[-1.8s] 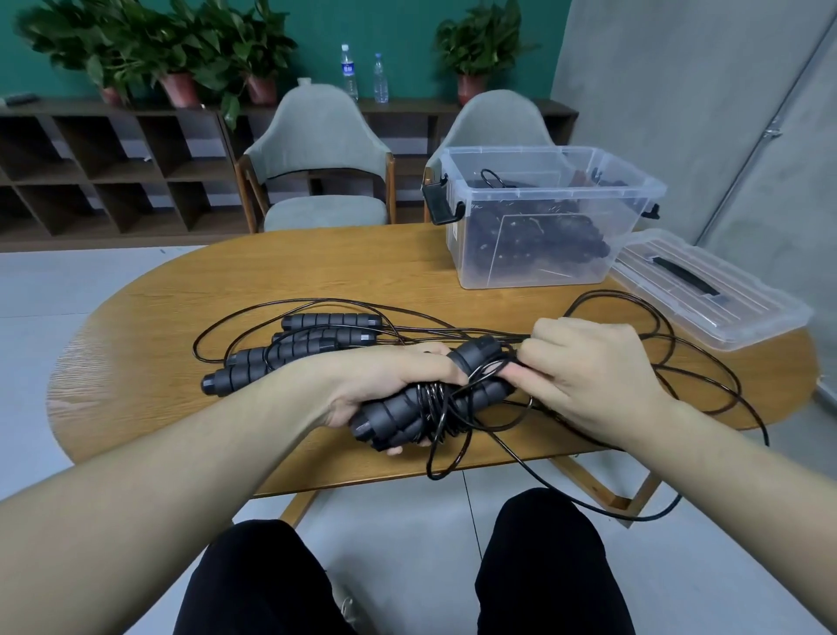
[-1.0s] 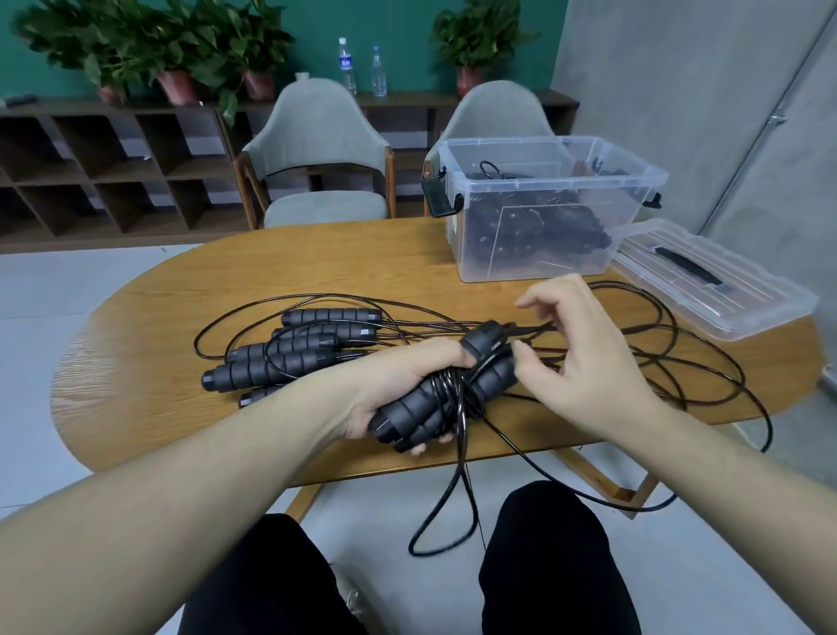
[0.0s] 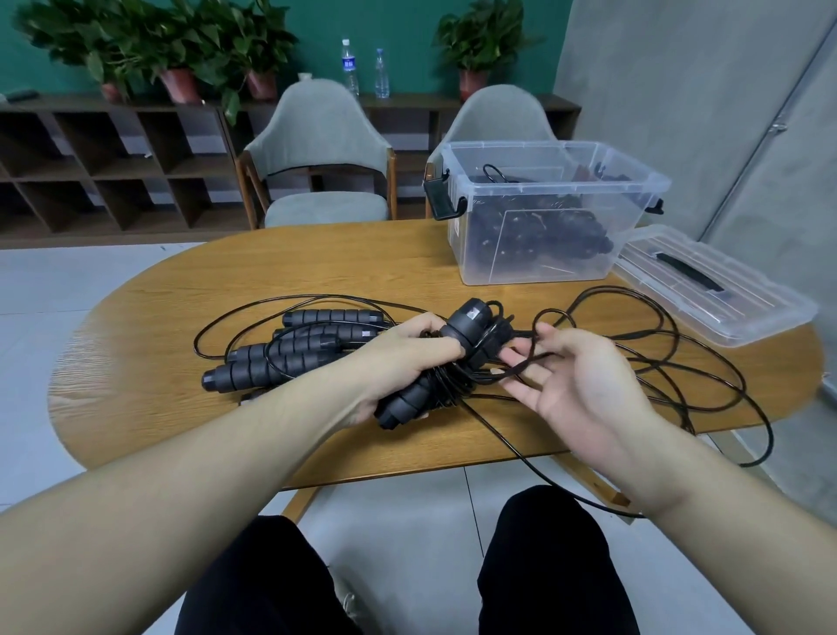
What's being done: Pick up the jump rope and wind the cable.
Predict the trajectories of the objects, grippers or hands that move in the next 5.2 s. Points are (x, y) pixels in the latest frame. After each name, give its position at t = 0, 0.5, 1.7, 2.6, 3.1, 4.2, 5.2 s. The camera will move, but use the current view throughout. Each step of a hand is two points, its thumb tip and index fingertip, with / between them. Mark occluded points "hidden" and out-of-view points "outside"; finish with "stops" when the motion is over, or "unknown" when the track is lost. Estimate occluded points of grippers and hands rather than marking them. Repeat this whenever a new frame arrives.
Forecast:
black jump rope with foam handles: (445, 367) (462, 348) (457, 372) (450, 364) (454, 379) (416, 317) (442, 290)
left hand: (464, 349)/(458, 347) (469, 331)/(467, 320) (487, 349)/(474, 346) (471, 335)/(458, 345) (486, 361)/(455, 365) (417, 280)/(428, 297) (437, 256)/(457, 289)
right hand: (532, 344)/(525, 320) (531, 279)/(497, 328) (519, 344)/(510, 372) (517, 315)/(503, 322) (483, 337)/(484, 334) (425, 350)/(457, 375) (457, 351)/(486, 303)

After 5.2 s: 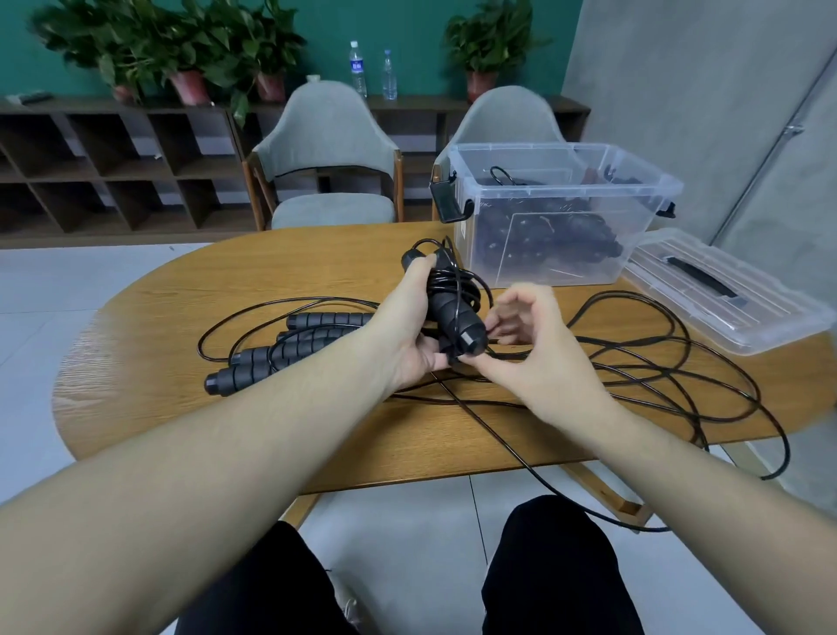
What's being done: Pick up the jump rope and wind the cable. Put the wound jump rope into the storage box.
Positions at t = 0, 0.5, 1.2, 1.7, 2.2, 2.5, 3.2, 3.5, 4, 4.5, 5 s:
black jump rope with foam handles: (447, 296) (471, 253) (544, 141) (571, 154) (588, 184) (588, 185) (586, 171) stops
black jump rope with foam handles: (262, 368) (262, 368) (262, 368) (262, 368) (262, 368) (262, 368) (262, 368) (262, 368) (262, 368) (226, 331) (242, 344)
left hand: (442, 260)/(462, 294) (459, 211)/(470, 239) (526, 106)/(538, 122) (547, 134)/(565, 132) (567, 167)/(571, 171) (568, 163)/(571, 170) (491, 184)/(496, 195) (413, 260)/(418, 262) (296, 331)/(300, 325) (293, 406)/(298, 317) (327, 415)/(325, 323)
right hand: (462, 358)/(492, 310) (484, 228)/(510, 223) (551, 114)/(545, 126) (556, 131)/(565, 148) (571, 166)/(602, 170) (579, 160)/(602, 173) (502, 216)/(494, 211) (443, 296)/(426, 284) (365, 336)/(350, 329) (313, 375)/(331, 371) (393, 281)/(398, 301)

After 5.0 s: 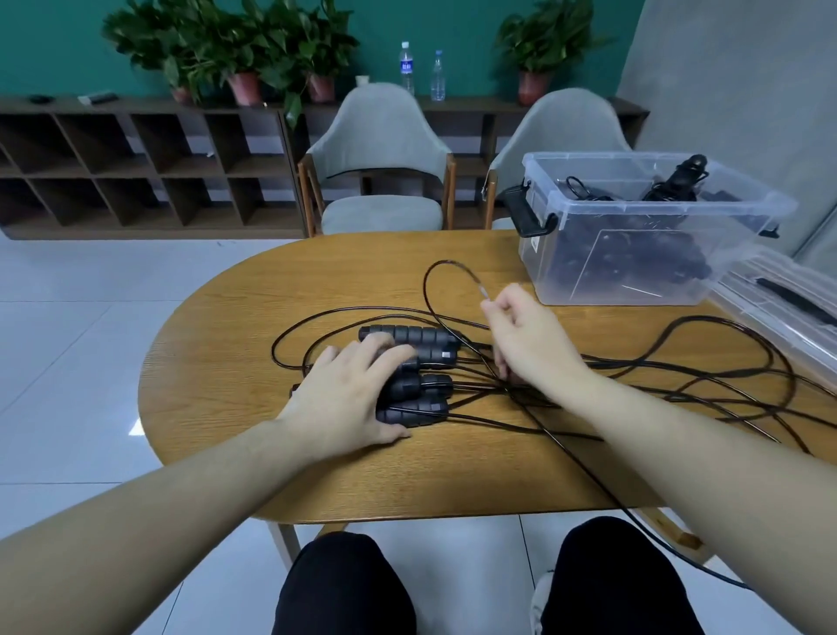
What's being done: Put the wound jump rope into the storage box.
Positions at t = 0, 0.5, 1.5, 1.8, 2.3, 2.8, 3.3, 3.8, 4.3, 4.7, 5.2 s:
black jump rope with foam handles: (386, 385) (385, 381) (386, 325) (351, 298) (377, 352) (390, 349) (408, 301) (444, 320) (481, 345) (508, 322) (515, 350)
left hand: (408, 437)/(410, 342) (408, 401)/(406, 362) (427, 351)/(424, 327) (391, 323)/(371, 317) (390, 374)/(383, 349) (395, 374)/(392, 345) (429, 331)/(435, 305) (494, 303)/(481, 301) (559, 357)/(540, 327) (569, 389)/(539, 336) (587, 391)/(573, 355)
right hand: (484, 302)/(489, 322) (637, 335)/(638, 359) (474, 347)/(467, 349) (527, 311)/(529, 341) (469, 365)/(466, 357) (460, 342)/(462, 353) (528, 294)/(537, 310) (592, 369)/(605, 384) (580, 285)/(585, 253) (543, 356)/(542, 307) (569, 314)/(580, 326)

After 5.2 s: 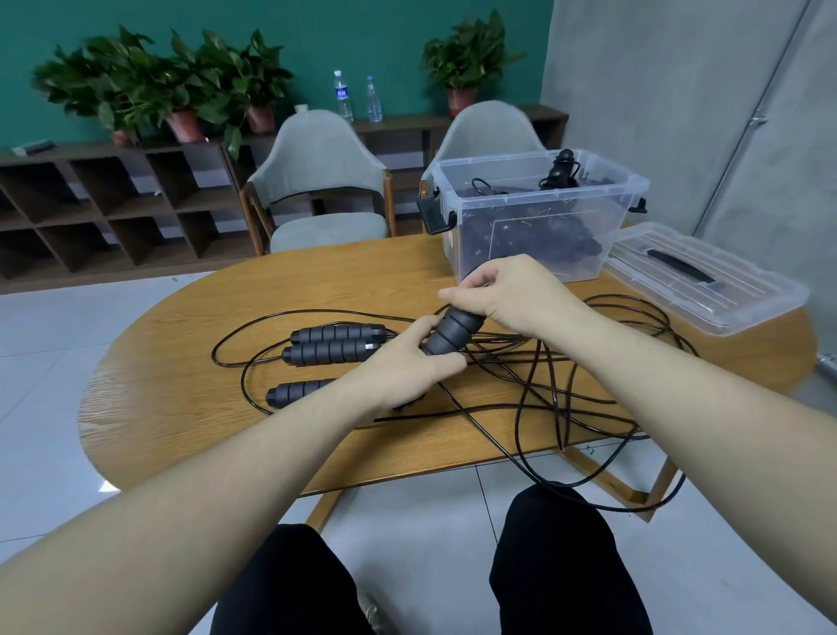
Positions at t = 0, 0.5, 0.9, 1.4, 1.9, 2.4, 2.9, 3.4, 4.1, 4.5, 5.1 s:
black jump rope with foam handles: (445, 338) (403, 325) (405, 323) (443, 336) (447, 395) (424, 336) (469, 390) (465, 423) (419, 336) (460, 399) (439, 376)
left hand: (466, 353)/(457, 326) (444, 289)/(426, 318) (436, 330)/(430, 328) (441, 384)/(455, 362) (429, 413)/(441, 357) (447, 367)/(434, 351) (464, 440)/(465, 391) (442, 419)/(459, 383) (443, 364)/(428, 341) (445, 445)/(468, 404) (421, 382)/(452, 334)
right hand: (438, 288)/(455, 299) (444, 308)/(444, 336) (435, 355)/(443, 370) (463, 402)/(498, 412) (475, 342)/(512, 341) (454, 365)/(467, 393) (473, 421)/(478, 428) (476, 381)/(521, 371) (476, 383)/(484, 420) (490, 417)/(515, 424) (464, 346)/(495, 349)

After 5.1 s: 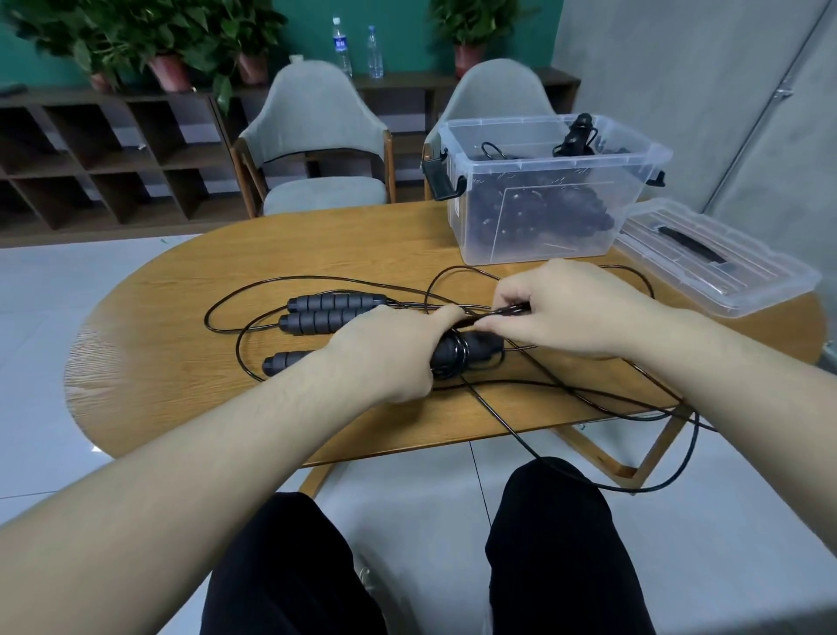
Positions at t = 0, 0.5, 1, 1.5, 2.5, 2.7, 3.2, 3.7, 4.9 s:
black jump rope with foam handles: (447, 351) (435, 290) (452, 361) (447, 347) (370, 245) (365, 264) (423, 259) (269, 249) (383, 258)
left hand: (427, 356)/(461, 307) (457, 321)/(425, 286) (437, 402)/(463, 343) (419, 345)/(447, 315) (390, 253)/(348, 230) (384, 255)/(388, 265) (410, 242)/(465, 259) (261, 230)/(295, 232) (378, 250)/(422, 271)
right hand: (476, 320)/(508, 325) (501, 318)/(491, 349) (497, 366)/(518, 371) (470, 311)/(470, 306) (505, 350)/(501, 344) (510, 344)/(515, 343) (473, 349)/(471, 329) (542, 291)/(565, 325) (402, 311)/(395, 329)

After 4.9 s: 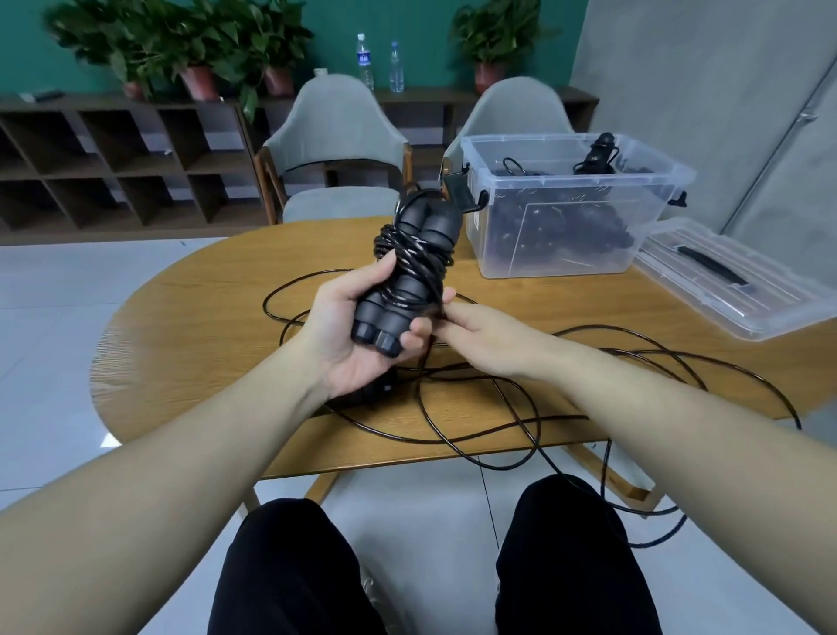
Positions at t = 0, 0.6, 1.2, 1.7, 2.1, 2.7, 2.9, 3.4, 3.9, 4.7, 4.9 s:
black jump rope with foam handles: (409, 268) (414, 375) (410, 306) (431, 324) (462, 370) (455, 392) (454, 399) (457, 381) (465, 385) (467, 409) (466, 407)
left hand: (407, 261)/(448, 283) (411, 401)/(437, 355) (426, 312)/(413, 281) (444, 333)/(439, 307) (466, 359)/(476, 341) (457, 383)/(465, 358) (469, 396)/(468, 366) (468, 374)/(464, 350) (464, 343)/(472, 345) (457, 376)/(469, 388) (457, 381)/(461, 393)
right hand: (424, 321)/(416, 338) (443, 313)/(480, 312) (447, 312)/(461, 339) (474, 353)/(465, 355) (489, 381)/(474, 364) (504, 407)/(477, 356) (513, 362)/(505, 355) (503, 353)/(509, 316) (502, 369)/(500, 338) (499, 388)/(518, 402) (502, 388)/(521, 406)

